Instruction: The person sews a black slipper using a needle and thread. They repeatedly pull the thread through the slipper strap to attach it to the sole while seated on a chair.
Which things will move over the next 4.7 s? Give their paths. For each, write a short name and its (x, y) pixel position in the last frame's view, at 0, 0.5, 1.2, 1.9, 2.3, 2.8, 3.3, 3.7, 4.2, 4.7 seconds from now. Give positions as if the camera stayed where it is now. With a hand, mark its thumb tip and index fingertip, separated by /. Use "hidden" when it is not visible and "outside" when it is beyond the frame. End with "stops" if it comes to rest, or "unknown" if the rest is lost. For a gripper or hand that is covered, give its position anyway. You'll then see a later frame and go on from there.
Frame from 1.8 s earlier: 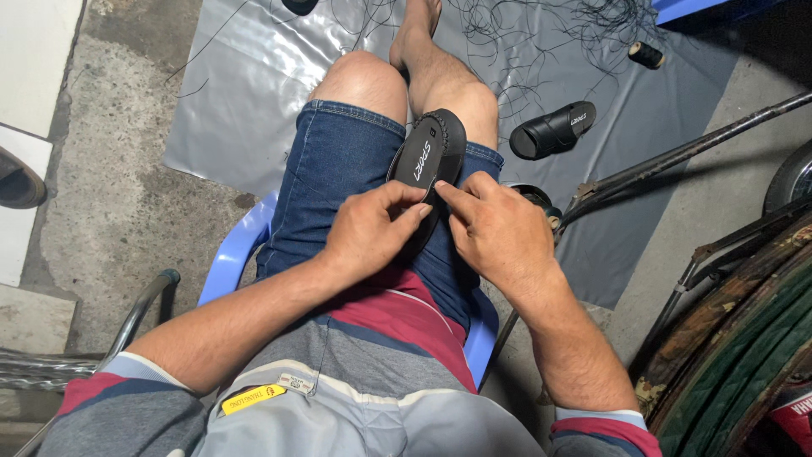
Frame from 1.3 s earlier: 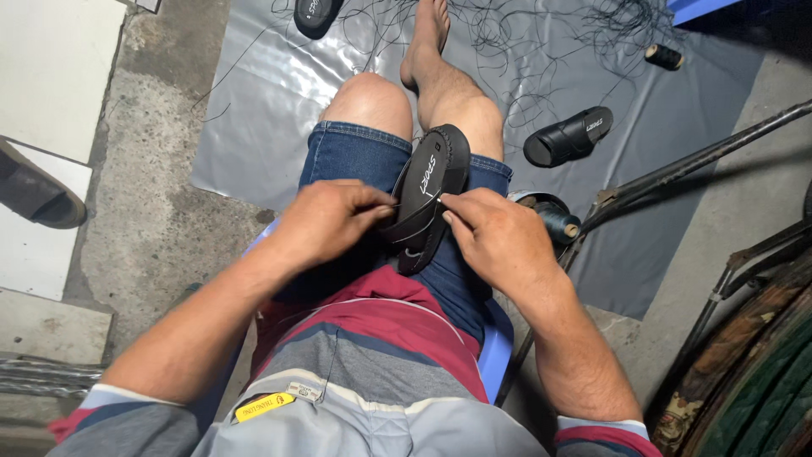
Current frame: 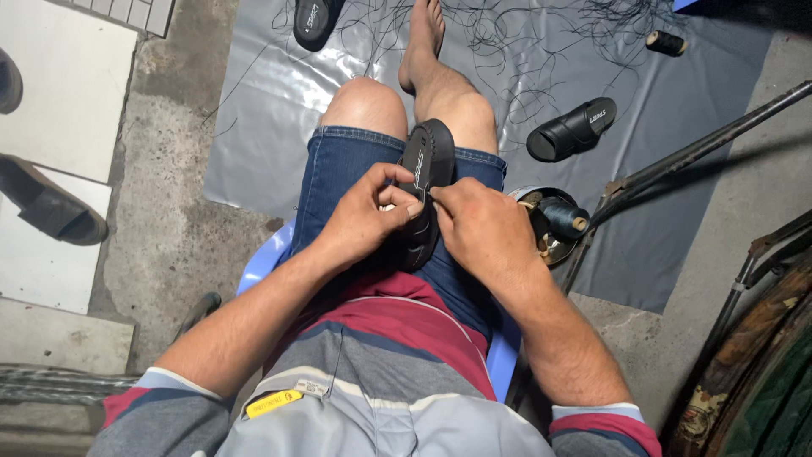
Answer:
brass-handled sewing awl: (429, 193) (428, 192) (490, 211) (496, 225) (475, 192) (500, 185) (482, 211) (475, 216) (502, 211) (472, 196)
black sewing thread: hidden hidden (466, 203) (445, 187) (438, 189) (449, 183) (441, 204) (435, 220) hidden hidden
left hand: (414, 211)/(411, 180) (405, 200)/(417, 166) (438, 211)/(444, 176) (430, 192)/(430, 186) (430, 193)/(431, 187) (423, 186)/(428, 182) (421, 208)/(425, 202) (422, 222)/(424, 216) (391, 202)/(401, 187) (376, 147)/(406, 145)
right hand: (441, 205)/(431, 195) (439, 206)/(429, 193) (501, 212)/(479, 179) (462, 232)/(459, 213) (440, 190)/(439, 173) (473, 178)/(468, 161) (453, 196)/(461, 215) (448, 225)/(447, 214) (484, 200)/(490, 170) (446, 190)/(444, 182)

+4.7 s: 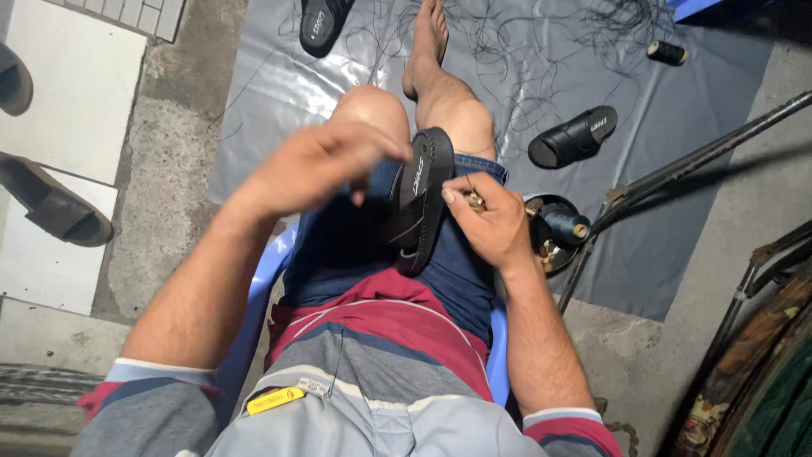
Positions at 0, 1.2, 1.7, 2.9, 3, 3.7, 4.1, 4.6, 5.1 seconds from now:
black SPORT slipper: (421, 199) (417, 197) (421, 192) (424, 177) (424, 177) (432, 181) (431, 188) (435, 168) (431, 178)
brass-handled sewing awl: (475, 199) (445, 196) (429, 188) (435, 190) (435, 191) (439, 188) (460, 197) (486, 207) (489, 205)
left hand: (379, 152)/(409, 149) (400, 204)/(404, 174) (414, 203)/(414, 194) (430, 206)/(432, 198) (430, 206)/(434, 198) (426, 204)/(435, 196) (413, 197)/(451, 173) (446, 207)/(453, 195) (443, 210)/(452, 196)
right hand: (449, 193)/(446, 185) (460, 209)/(445, 191) (454, 201)/(434, 188) (454, 193)/(440, 191) (452, 193)/(440, 191) (455, 201)/(444, 189) (466, 214)/(444, 192) (490, 217)/(471, 185) (460, 200)/(459, 197)

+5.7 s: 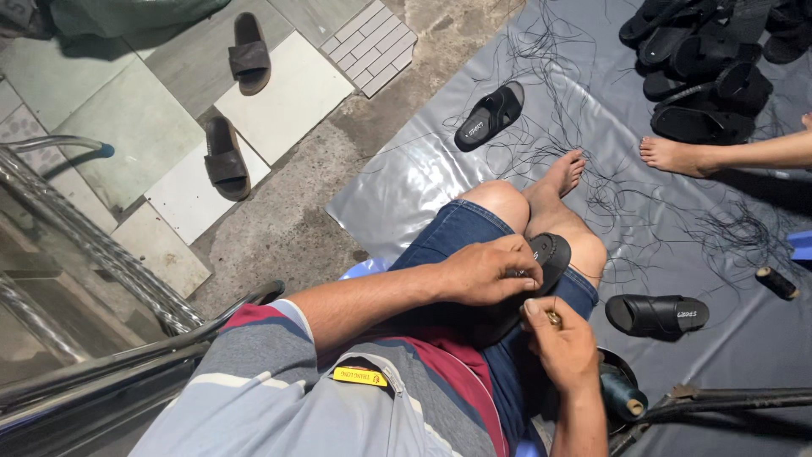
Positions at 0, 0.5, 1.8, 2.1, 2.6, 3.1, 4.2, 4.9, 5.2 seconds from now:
brass-handled sewing awl: (553, 317) (548, 312) (576, 303) (578, 302) (568, 285) (577, 300) (545, 285) stops
black sewing thread: (538, 298) (529, 300) hidden (540, 276) (499, 221) hidden hidden hidden hidden
left hand: (531, 286)/(539, 284) (519, 304)/(530, 297) (523, 282)/(536, 256) (508, 263)/(529, 263) (472, 201)/(465, 187) (515, 283)/(519, 270) (532, 296)/(530, 289) (537, 294)/(541, 290) (488, 266)/(488, 264)
right hand: (530, 305)/(525, 317) (534, 309)/(541, 308) (556, 280)/(557, 278) (553, 280)/(555, 277) (574, 304)/(570, 278) (553, 294)/(565, 272) (565, 309)/(552, 287) (552, 296)/(546, 283) (554, 295)/(549, 282)

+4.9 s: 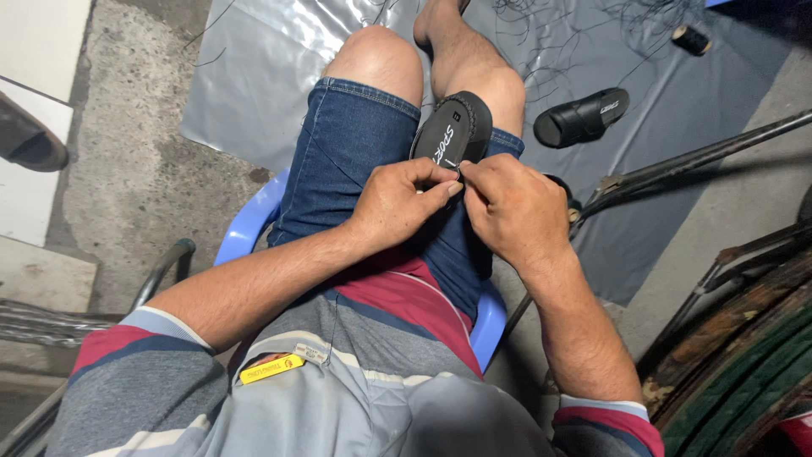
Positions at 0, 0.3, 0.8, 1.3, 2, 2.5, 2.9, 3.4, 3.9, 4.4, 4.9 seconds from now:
black SPORT slipper: (450, 150) (444, 168) (452, 166) (445, 174) (449, 171) (443, 175) (439, 178) (428, 186) (434, 165) (422, 175) (429, 173)
brass-handled sewing awl: (457, 168) (459, 166) (457, 163) (471, 175) (491, 193) (507, 198) (614, 200) (486, 177) (496, 180) (471, 176) (444, 171)
black sewing thread: hidden hidden hidden hidden hidden (445, 189) (447, 179) (450, 168) (453, 157) (372, 103) hidden
left hand: (453, 183)/(458, 175) (386, 172)/(387, 166) (436, 162)/(441, 139) (433, 171)/(460, 157) (447, 159)/(455, 147) (428, 191)/(432, 183) (404, 186)/(419, 165) (361, 87)/(402, 110) (422, 151)/(438, 135) (319, 89)/(309, 70) (423, 184)/(427, 173)
right hand: (472, 179)/(461, 165) (473, 182)/(464, 166) (469, 184)/(462, 165) (549, 196)/(520, 163) (456, 186)/(454, 193) (471, 199)/(465, 195) (591, 169)/(628, 142) (461, 165)/(459, 160) (468, 161)/(466, 154) (504, 207)/(491, 172) (473, 191)/(452, 173)

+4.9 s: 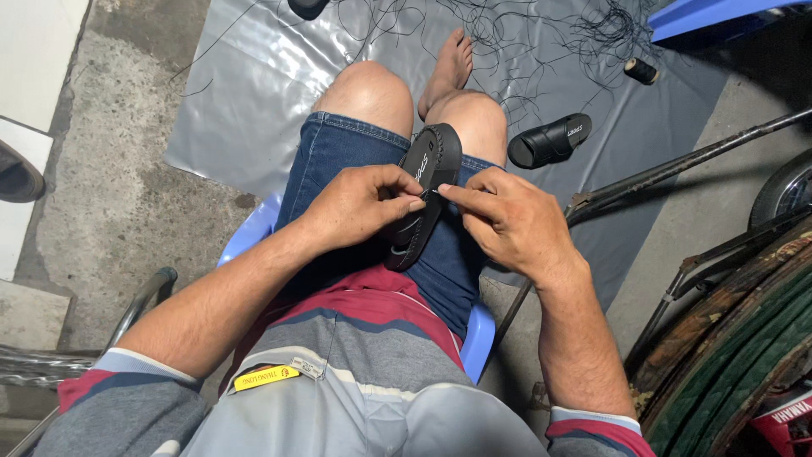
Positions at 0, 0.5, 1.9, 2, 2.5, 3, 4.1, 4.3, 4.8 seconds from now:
black SPORT slipper: (421, 194) (433, 183) (448, 180) (443, 183) (440, 228) (452, 199) (467, 194) (464, 204) (464, 192)
brass-handled sewing awl: (436, 192) (446, 194) (460, 179) (454, 178) (459, 186) (464, 195) (517, 229) (498, 225) (478, 219)
left hand: (417, 204)/(419, 194) (436, 204)/(438, 197) (448, 186)/(448, 183) (446, 185)/(447, 183) (399, 221)/(403, 211) (447, 190)/(453, 182) (475, 208)/(481, 198) (462, 188)/(468, 180) (446, 212)/(455, 212)
right hand: (463, 209)/(444, 193) (471, 212)/(453, 193) (473, 199)/(464, 175) (470, 194)/(462, 175) (471, 232)/(456, 212) (477, 213)/(465, 196) (483, 226)/(503, 179) (469, 211)/(464, 211) (461, 221)/(466, 215)

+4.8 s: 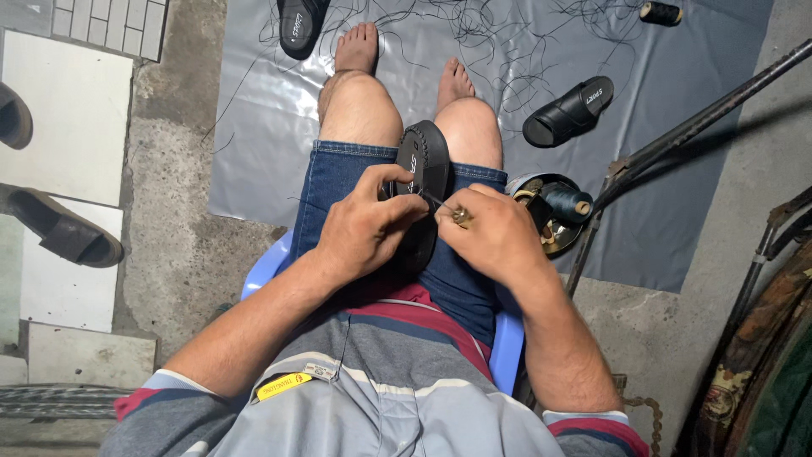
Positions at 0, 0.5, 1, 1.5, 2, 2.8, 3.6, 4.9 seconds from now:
black SPORT slipper: (420, 190) (410, 200) (410, 197) (412, 193) (402, 199) (407, 191) (408, 182) (408, 183)
brass-handled sewing awl: (457, 213) (753, 206) (482, 185) (485, 190) (467, 164) (425, 181) stops
black sewing thread: (430, 212) (433, 199) (436, 186) (438, 173) (339, 143) hidden hidden (393, 192)
left hand: (413, 213)/(419, 211) (386, 205)/(399, 178) (332, 218)/(357, 231) (393, 190)/(414, 172) (267, 123)/(279, 138) (416, 196)/(413, 186) (420, 193)/(423, 187) (376, 205)/(374, 202)
right hand: (439, 218)/(445, 212) (735, 177)/(738, 169) (456, 167)/(456, 167) (454, 175)/(452, 173) (485, 180)/(464, 163) (455, 196)/(432, 185) (460, 199)/(436, 181) (448, 190)/(437, 182)

